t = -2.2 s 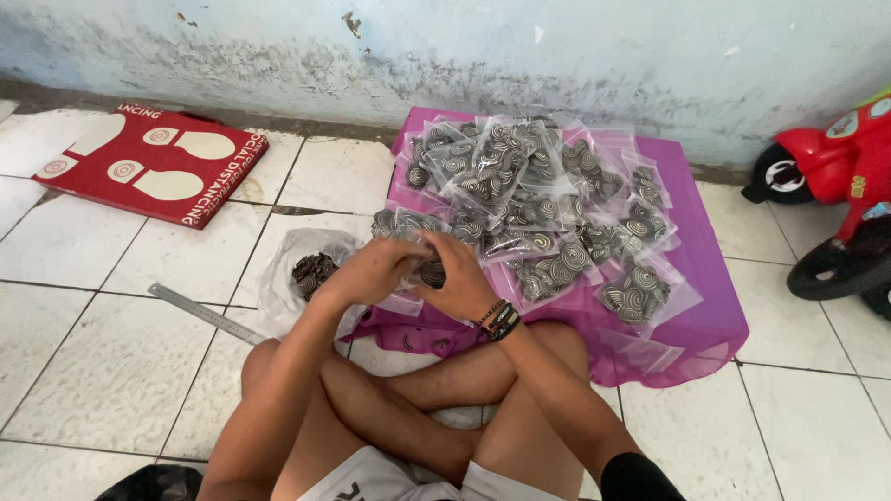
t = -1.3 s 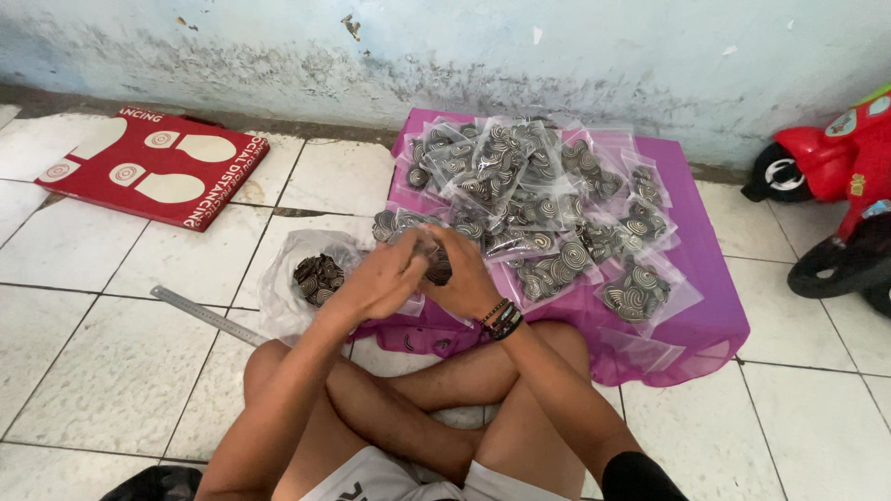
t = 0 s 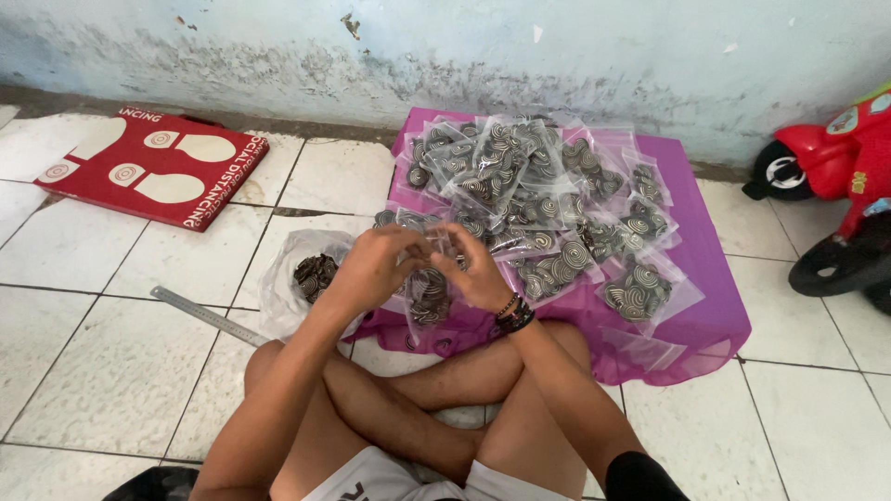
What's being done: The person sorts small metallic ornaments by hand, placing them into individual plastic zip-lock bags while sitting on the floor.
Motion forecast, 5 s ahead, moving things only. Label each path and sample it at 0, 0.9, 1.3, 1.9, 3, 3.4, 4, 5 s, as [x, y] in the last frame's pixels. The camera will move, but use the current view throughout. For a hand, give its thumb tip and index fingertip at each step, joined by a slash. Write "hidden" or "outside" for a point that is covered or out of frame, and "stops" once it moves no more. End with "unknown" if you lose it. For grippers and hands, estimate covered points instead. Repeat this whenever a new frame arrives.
zip-lock bag filled with spiral pieces: [427, 289] [447, 285] [441, 291] [448, 295] [453, 314] [452, 307] [457, 305] [441, 312]
left hand: [423, 267]/[427, 259] [423, 253]/[400, 237] [422, 249]/[398, 243] [430, 271]/[417, 245] [425, 280]/[426, 276] [433, 274]/[429, 270] [439, 268]/[437, 264] [438, 276]/[431, 259]
right hand: [430, 259]/[428, 232] [446, 236]/[463, 230] [438, 245]/[451, 226] [440, 255]/[450, 235] [437, 264]/[440, 242] [437, 261]/[447, 245] [447, 255]/[458, 241] [452, 263]/[464, 246]

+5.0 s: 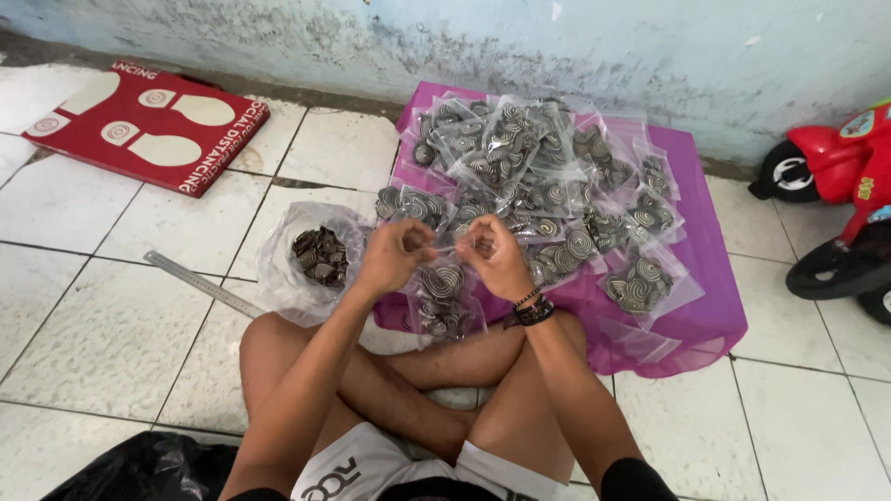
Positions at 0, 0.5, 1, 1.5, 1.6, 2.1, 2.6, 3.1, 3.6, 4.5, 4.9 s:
zip-lock bag filled with spiral pieces: [443, 295] [440, 295] [448, 293] [445, 294] [443, 296] [433, 292] [455, 303] [437, 310] [436, 308] [456, 281] [453, 259]
left hand: [441, 257]/[435, 240] [432, 259]/[427, 239] [427, 270]/[420, 239] [446, 268]/[435, 236] [445, 266]/[433, 233] [433, 262]/[429, 228] [434, 286]/[438, 240] [438, 289]/[442, 245] [438, 286]/[440, 244] [445, 267]/[443, 236] [424, 234]/[420, 234]
right hand: [457, 245]/[470, 229] [449, 257]/[462, 231] [451, 253]/[463, 231] [447, 265]/[450, 236] [450, 264]/[455, 232] [454, 257]/[460, 231] [436, 265]/[443, 246] [433, 277]/[440, 258] [446, 276]/[452, 256] [441, 283]/[451, 243] [462, 286]/[472, 248]

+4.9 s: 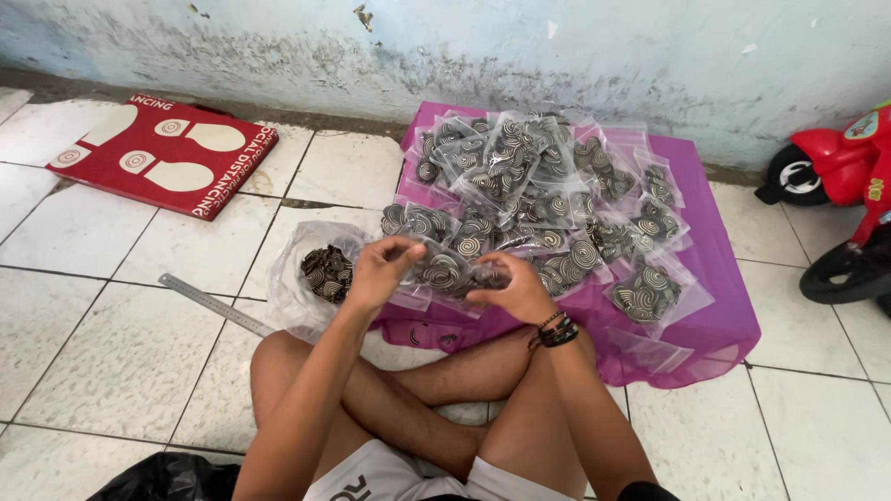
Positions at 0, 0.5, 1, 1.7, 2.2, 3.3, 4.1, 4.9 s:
zip-lock bag filled with spiral pieces: [457, 273] [453, 262] [429, 204] [460, 169] stops
empty clear zip-lock bag: hidden hidden hidden hidden hidden [657, 264] [653, 258] [664, 233]
left hand: [428, 249]/[425, 248] [410, 233]/[413, 238] [374, 203]/[381, 201] [438, 199]/[431, 196] [452, 217]/[433, 193] [301, 242]/[293, 233] [339, 272]/[334, 255] [340, 271]/[322, 248]
right hand: [467, 299]/[476, 261] [488, 263]/[495, 243] [672, 408]/[665, 430] [529, 377]/[505, 375] [504, 327]/[492, 299] [652, 244]/[684, 241] [673, 237]/[674, 233] [671, 231]/[678, 221]

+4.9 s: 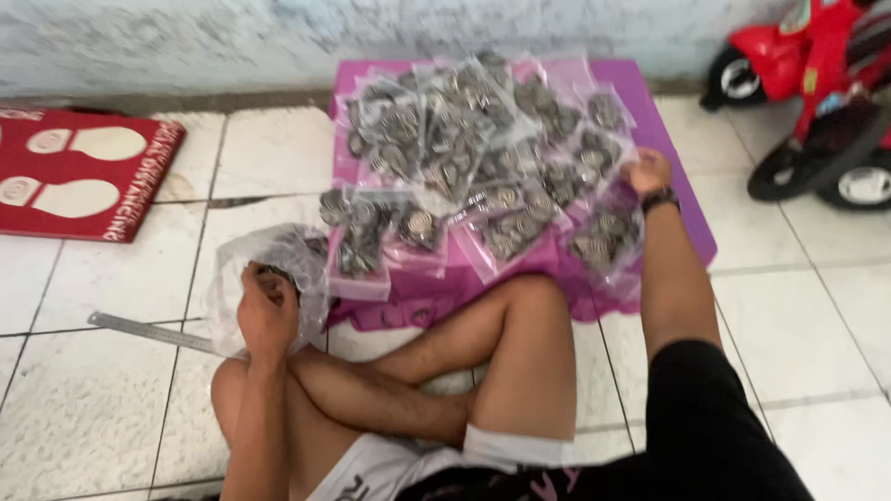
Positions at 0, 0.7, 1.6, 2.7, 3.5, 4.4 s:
empty clear zip-lock bag: [617, 178] [625, 174] [603, 160] [586, 175] stops
empty clear zip-lock bag: hidden hidden hidden [627, 207] [728, 132] [507, 173]
left hand: [284, 286]/[256, 265] [287, 292]/[261, 272] [284, 291]/[263, 271] [292, 297]/[274, 276] [291, 298]/[273, 276] [310, 282]/[298, 269]
right hand: [624, 171]/[629, 158] [641, 165]/[654, 151] [637, 145]/[641, 137] [614, 185]/[649, 177] [711, 134]/[756, 134] [478, 182]/[482, 190]

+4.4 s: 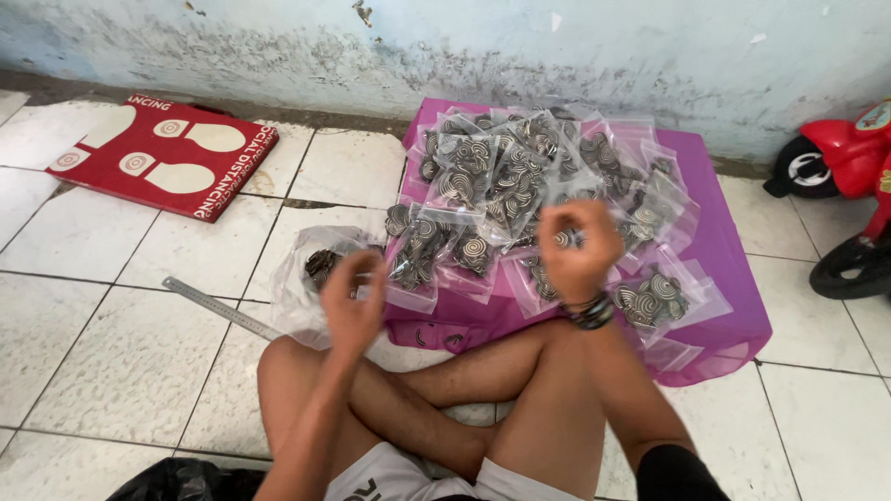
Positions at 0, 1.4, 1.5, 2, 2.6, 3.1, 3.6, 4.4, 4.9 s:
empty clear zip-lock bag: [578, 199] [453, 267] [453, 268] [452, 271] [448, 264] [448, 273] [454, 282] [463, 294] [458, 293]
left hand: [383, 266]/[375, 252] [449, 295]/[445, 272] [451, 296]/[448, 273] [450, 297]/[451, 277] [450, 298]/[451, 276] [447, 294]/[453, 272] [448, 284]/[452, 270] [452, 293]/[460, 275] [451, 295]/[446, 283]
right hand: [549, 203]/[552, 210] [441, 282]/[443, 271] [440, 283]/[446, 271] [444, 282]/[451, 271] [444, 282]/[449, 271] [448, 282]/[454, 272] [452, 287]/[458, 282] [456, 326]/[455, 252] [462, 314]/[458, 263]

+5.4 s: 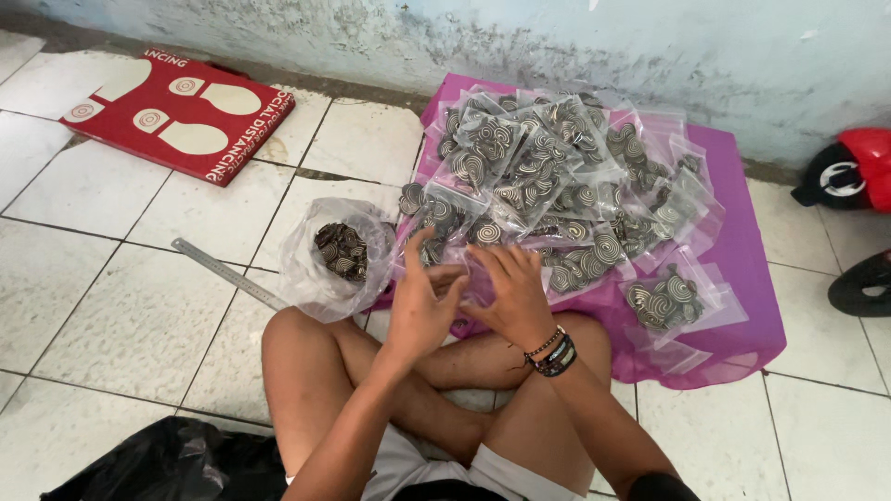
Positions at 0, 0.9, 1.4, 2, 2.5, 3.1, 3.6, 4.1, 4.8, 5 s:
empty clear zip-lock bag: [472, 284] [476, 297] [480, 310] [477, 308] [475, 307] [470, 299] [474, 278] [495, 259] [485, 259] [482, 261]
left hand: [466, 283]/[432, 229] [499, 329]/[454, 234] [506, 384]/[464, 248] [521, 360]/[471, 243] [519, 361]/[463, 241] [490, 328]/[456, 242] [469, 293]/[454, 229] [351, 258]/[356, 254] [363, 271]/[356, 262] [362, 269]/[354, 266]
right hand: [453, 303]/[470, 249] [468, 312]/[460, 270] [469, 340]/[463, 287] [469, 340]/[458, 278] [469, 340]/[456, 279] [467, 331]/[465, 280] [467, 306]/[464, 256] [491, 279]/[502, 237] [479, 285]/[489, 238] [475, 285]/[484, 239]

